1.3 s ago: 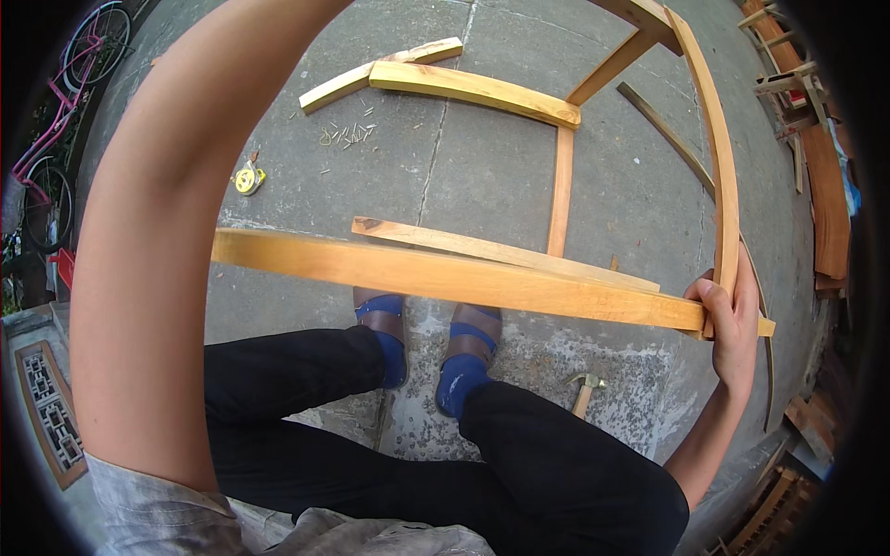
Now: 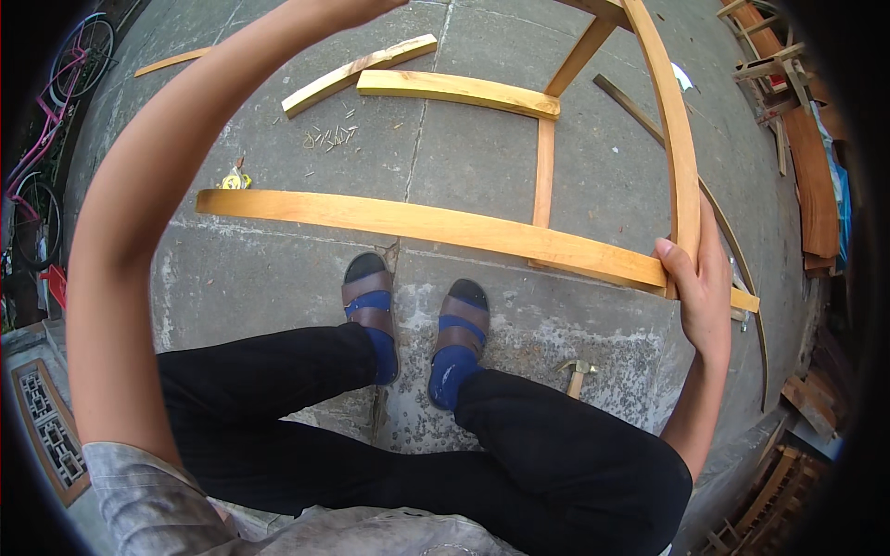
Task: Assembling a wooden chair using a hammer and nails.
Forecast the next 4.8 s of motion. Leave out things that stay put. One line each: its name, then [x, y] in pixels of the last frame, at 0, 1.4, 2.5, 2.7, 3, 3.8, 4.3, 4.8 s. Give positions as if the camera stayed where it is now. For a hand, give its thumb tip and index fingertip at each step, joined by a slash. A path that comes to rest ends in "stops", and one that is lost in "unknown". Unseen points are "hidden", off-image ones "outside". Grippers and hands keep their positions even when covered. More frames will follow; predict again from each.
wooden chair frame: [563, 247] [564, 251] [546, 294] [548, 302] [542, 313] [568, 260] [575, 236] [621, 281]
left hand: outside [406, 232]/[409, 215] [361, 128]/[352, 124] [357, 123]/[349, 119] [370, 130]/[363, 126] [403, 160]/[399, 170] [498, 376]/[497, 361] [685, 276]/[674, 246]
right hand: [669, 244]/[692, 196] [676, 238]/[697, 184] [684, 243]/[716, 171] [688, 248]/[714, 175] [688, 248]/[715, 176] [695, 223]/[701, 162] [687, 211]/[687, 163] [686, 213]/[692, 163]

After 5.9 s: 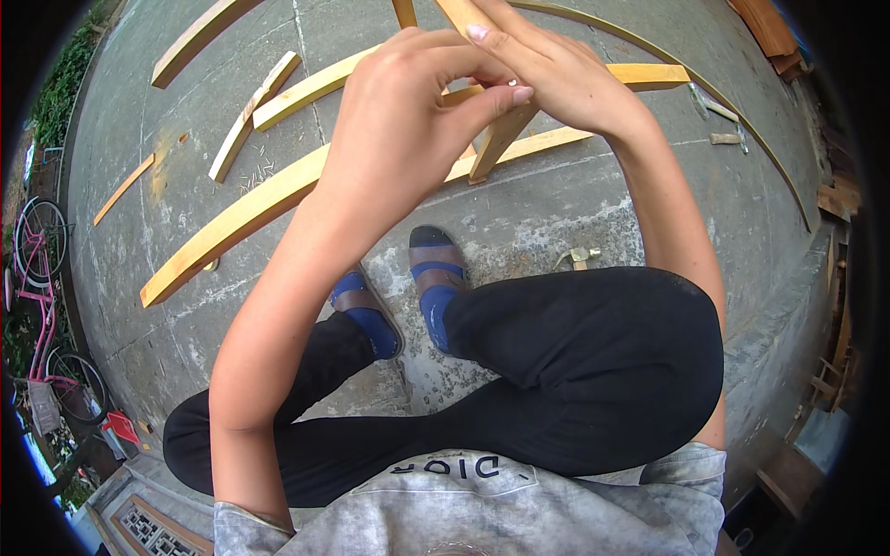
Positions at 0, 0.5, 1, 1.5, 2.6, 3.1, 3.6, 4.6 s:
wooden chair frame: [494, 143] [498, 143] [499, 143] [510, 143] [513, 134] [490, 150] stops
claw hammer with wooden handle: [578, 260] [578, 260] [578, 260] [578, 260] [579, 267] [676, 209] [634, 101] [636, 98]
small metal nail: [512, 83] [519, 80] [524, 80] [531, 82] [515, 75] [519, 76] [530, 77] [537, 83]
left hand: [519, 102]/[504, 82] [522, 93]/[515, 78] [560, 95]/outside [536, 98]/[525, 82] [528, 90]/[512, 75] [531, 89]/[510, 75] [523, 87]/[515, 75] [533, 91]/[520, 78]
right hand: [487, 22]/outside [483, 27]/outside [484, 24]/outside outside [578, 295]/[597, 283] [668, 247]/[661, 238] [656, 177]/[661, 142] [667, 176]/[670, 140]

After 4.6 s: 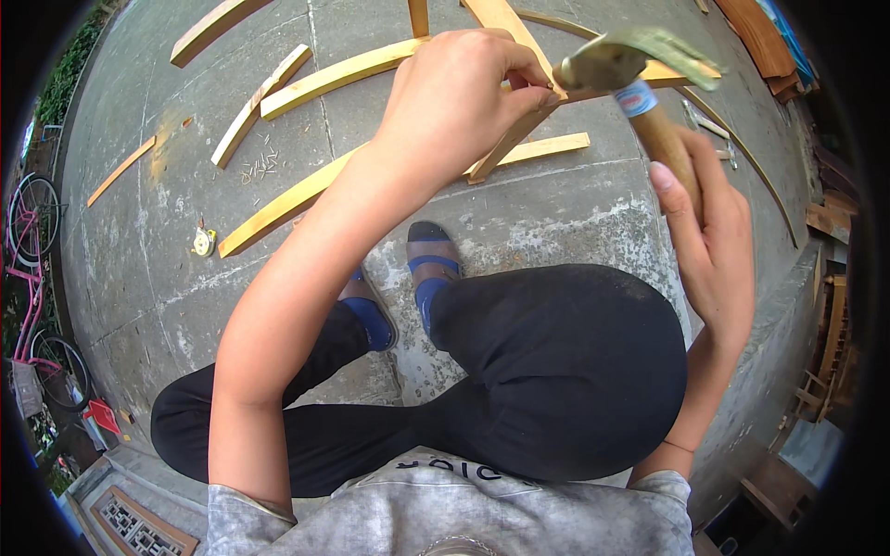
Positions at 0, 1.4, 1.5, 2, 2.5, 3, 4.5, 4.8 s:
wooden chair frame: [509, 142] [502, 143] [501, 143] [500, 144] [494, 147] [463, 114] [493, 147] [487, 146]
claw hammer with wooden handle: [637, 101] [651, 95] [628, 101] [662, 91] [646, 88] hidden [732, 90] [722, 92]
left hand: [547, 92]/[536, 80] [548, 96]/[533, 86] [544, 97]/[530, 86] [553, 100]/[532, 89] [551, 112]/[525, 86] [504, 143]/[463, 128] [522, 98]/[452, 133] [520, 96]/[421, 139]

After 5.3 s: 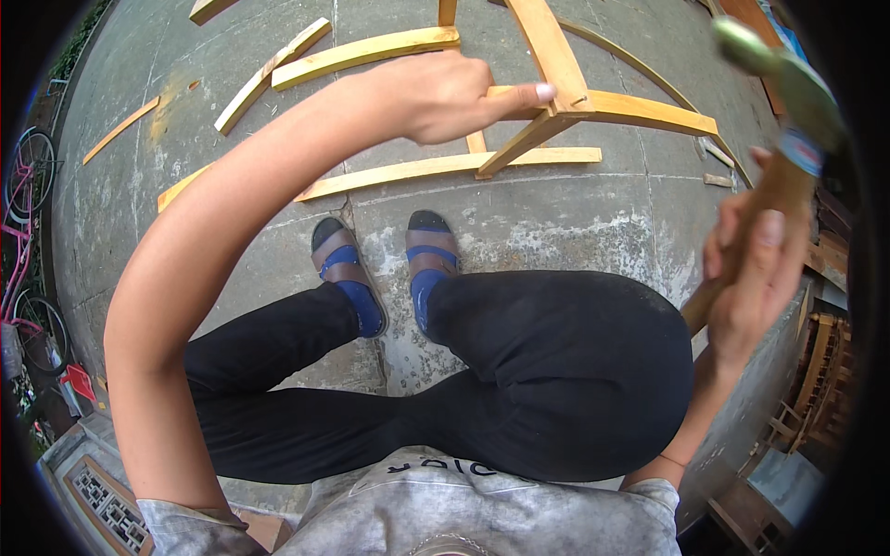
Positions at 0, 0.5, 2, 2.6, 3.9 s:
claw hammer with wooden handle: [798, 153] [699, 139] [789, 142] [653, 142] [747, 157]
left hand: [549, 101]/[466, 120] [549, 98]/[487, 116] [544, 95]/[508, 109] [551, 98]/[459, 125] [571, 89]/[462, 117]
right hand: [759, 200]/[742, 155] [690, 191]/[690, 160] [753, 192]/[739, 142] [654, 196]/[658, 166] [735, 206]/[726, 167]

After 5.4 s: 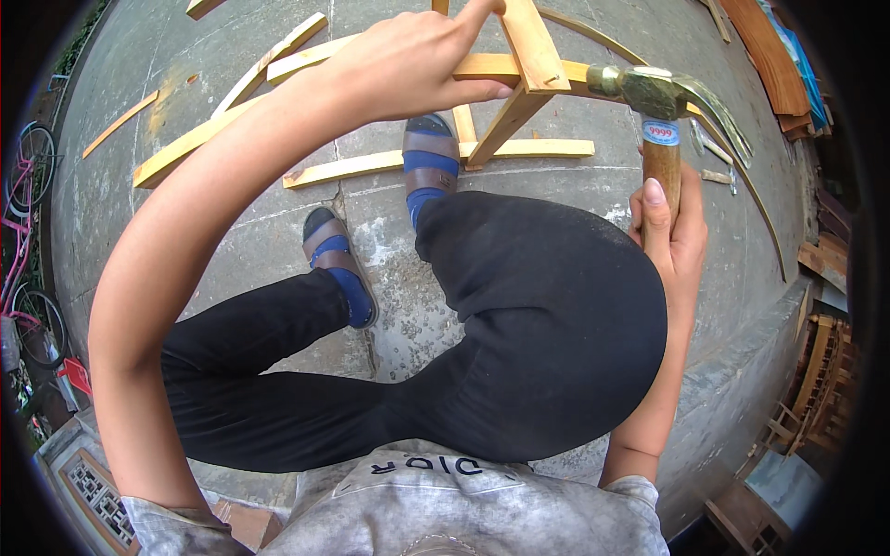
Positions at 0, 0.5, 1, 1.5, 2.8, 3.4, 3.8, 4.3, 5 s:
wooden chair frame: [487, 68] [497, 133] stops
claw hammer with wooden handle: [661, 133] [630, 123] [629, 125] [691, 118] [655, 125] [811, 174] [751, 139] [673, 127] [739, 148]
left hand: [512, 90]/[485, 3] [536, 104]/[512, 22] [533, 95]/[514, 24] [535, 98]/[509, 24] [537, 103]/[512, 22] [533, 102]/[510, 25] [531, 102]/[512, 23] [530, 106]/[508, 31] [533, 103]/[515, 25]
right hand: [656, 177]/[651, 160] [629, 169]/[630, 152] [625, 170]/[628, 153] [669, 165]/[661, 142] [643, 170]/[647, 146] [763, 203]/[744, 148] [697, 171]/[690, 142] [658, 166]/[655, 145] [696, 185]/[687, 146]

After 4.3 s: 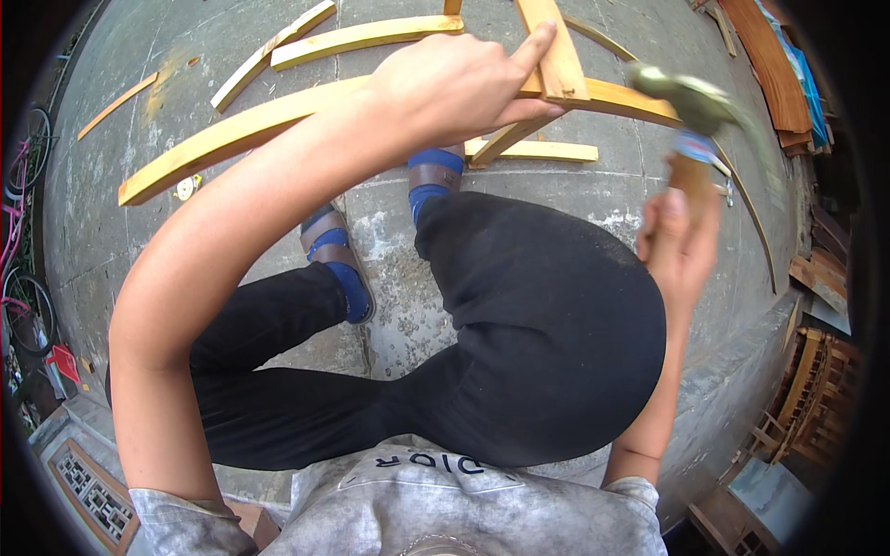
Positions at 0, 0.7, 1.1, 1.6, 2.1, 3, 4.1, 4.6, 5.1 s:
wooden chair frame: [503, 138] [505, 135] [509, 134] [507, 134] [503, 85] [467, 83] [421, 67] stops
claw hammer with wooden handle: [694, 147] [758, 178] [779, 178] [690, 143] [633, 211] hidden hidden hidden hidden
left hand: [554, 112]/[537, 33] [558, 109]/[544, 28] [562, 106]/[551, 25] [560, 104]/[558, 22] [532, 119]/[531, 12] [468, 105]/[421, 81] outside [118, 138]/[113, 129] [206, 537]/[228, 539]
right hand: [678, 184]/[673, 162] [715, 209]/[707, 168] [737, 213]/[734, 167] [679, 186]/[679, 154] [632, 243]/[633, 238] [571, 352]/[574, 339] [560, 365]/[545, 360] [468, 301]/[461, 314] [478, 314]/[476, 352]

